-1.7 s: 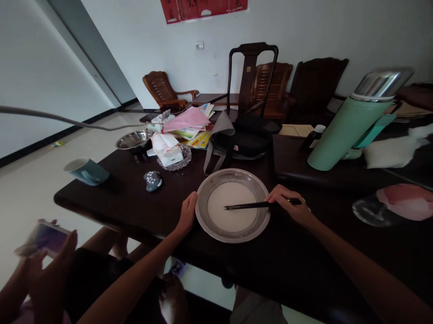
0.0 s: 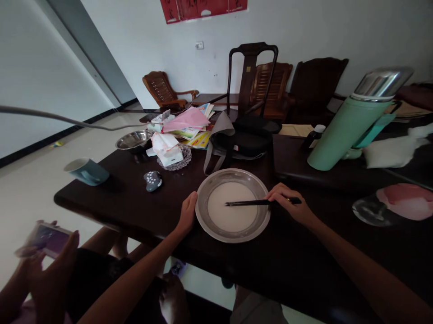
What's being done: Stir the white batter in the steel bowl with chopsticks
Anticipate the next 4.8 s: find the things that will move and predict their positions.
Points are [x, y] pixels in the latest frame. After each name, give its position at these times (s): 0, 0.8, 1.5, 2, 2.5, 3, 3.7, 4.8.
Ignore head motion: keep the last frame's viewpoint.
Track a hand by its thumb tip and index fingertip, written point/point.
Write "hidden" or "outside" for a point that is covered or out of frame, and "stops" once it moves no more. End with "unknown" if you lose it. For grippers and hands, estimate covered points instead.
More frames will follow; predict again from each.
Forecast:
pair of black chopsticks: [262, 202] [269, 198] [270, 200] [263, 203] [273, 200] [264, 204] [262, 202] [267, 198]

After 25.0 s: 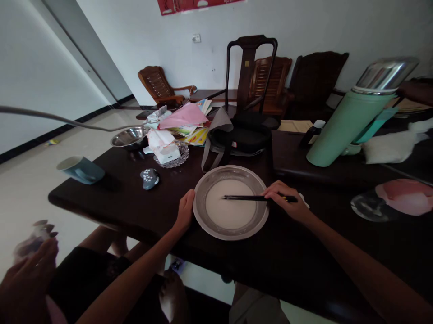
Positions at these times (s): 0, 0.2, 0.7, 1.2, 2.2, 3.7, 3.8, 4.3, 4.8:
pair of black chopsticks: [260, 198] [271, 200] [260, 200] [269, 196] [266, 194] [269, 198] [264, 202] [262, 195] [269, 200]
right hand: [271, 193]/[268, 199] [279, 186]/[275, 199] [272, 193]/[268, 200] [278, 187]/[273, 197] [275, 188]/[270, 196] [277, 187]/[273, 198] [274, 191]/[270, 201] [272, 191]/[268, 198] [277, 187]/[272, 199]

